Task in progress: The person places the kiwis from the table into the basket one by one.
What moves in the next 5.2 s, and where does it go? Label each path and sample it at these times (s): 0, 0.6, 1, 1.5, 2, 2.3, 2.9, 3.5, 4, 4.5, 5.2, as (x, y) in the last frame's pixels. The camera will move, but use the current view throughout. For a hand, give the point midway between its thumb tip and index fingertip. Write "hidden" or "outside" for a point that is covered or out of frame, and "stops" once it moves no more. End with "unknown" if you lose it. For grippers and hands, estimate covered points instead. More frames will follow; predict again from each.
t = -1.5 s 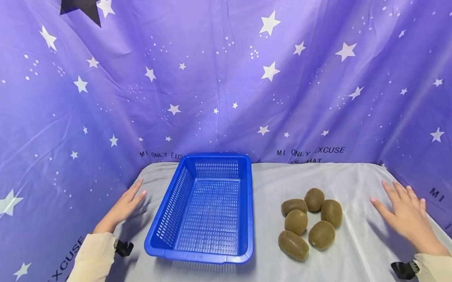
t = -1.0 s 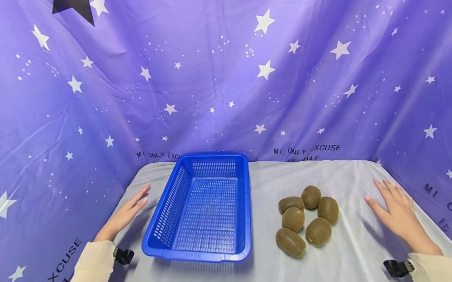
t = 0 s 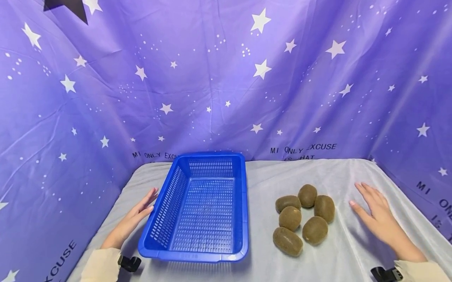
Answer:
brown kiwi: (325, 208) (325, 208) (325, 208) (325, 208) (324, 208) (325, 208) (331, 203) (324, 196) (305, 192) (286, 190) (261, 190)
right hand: (361, 194) (353, 195) (345, 196) (333, 199) (329, 202) (329, 201) (336, 197) (330, 190) (310, 186) (290, 184) (264, 184)

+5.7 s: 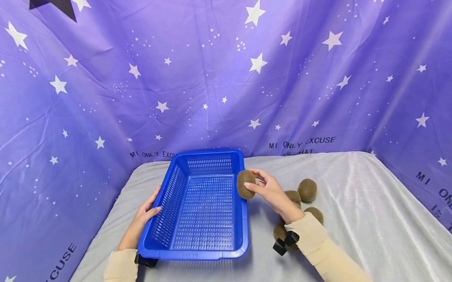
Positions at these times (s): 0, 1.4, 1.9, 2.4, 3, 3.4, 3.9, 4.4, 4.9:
brown kiwi: (246, 184) (214, 196) stops
right hand: (249, 178) (233, 190) (242, 191) (269, 201) (295, 208) (305, 207) (312, 206) (309, 214) (308, 218)

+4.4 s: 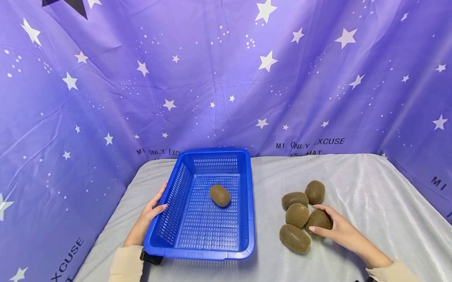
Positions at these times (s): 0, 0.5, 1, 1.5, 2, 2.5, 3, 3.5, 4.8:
brown kiwi: (319, 222) (318, 223) (320, 223) (320, 218) (323, 210) (311, 204) (297, 198) (283, 194) (243, 190)
right hand: (316, 217) (316, 221) (318, 221) (319, 216) (322, 208) (311, 202) (297, 196) (282, 194) (242, 190)

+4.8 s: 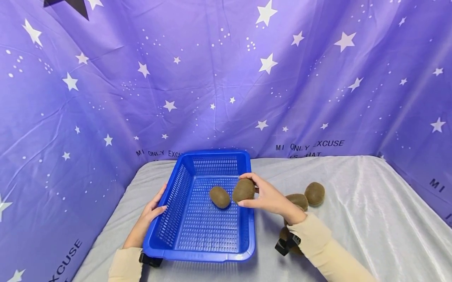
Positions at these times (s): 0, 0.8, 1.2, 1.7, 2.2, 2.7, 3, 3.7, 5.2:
brown kiwi: (244, 191) (238, 194) (236, 196) (234, 206) stops
right hand: (242, 191) (235, 195) (235, 195) (237, 192) (252, 191) (278, 194) (288, 200) (298, 210) (300, 213)

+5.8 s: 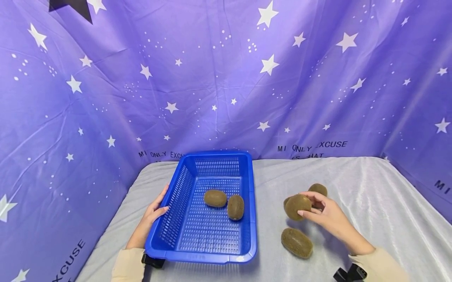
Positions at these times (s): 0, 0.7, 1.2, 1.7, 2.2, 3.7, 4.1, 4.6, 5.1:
brown kiwi: (298, 208) (283, 195) (266, 189) (250, 192) (239, 199) (235, 230) stops
right hand: (304, 205) (288, 192) (271, 186) (255, 188) (243, 196) (261, 203) (275, 211) (289, 222) (294, 232)

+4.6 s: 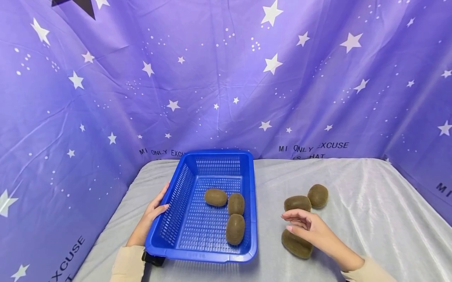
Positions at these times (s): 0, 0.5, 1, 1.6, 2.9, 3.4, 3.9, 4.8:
brown kiwi: (297, 244) (297, 244) (299, 243) (299, 243) (298, 233) (291, 219) (281, 207) (256, 194)
right hand: (290, 223) (294, 233) (300, 241) (302, 242) (300, 232) (293, 217) (283, 205) (258, 191)

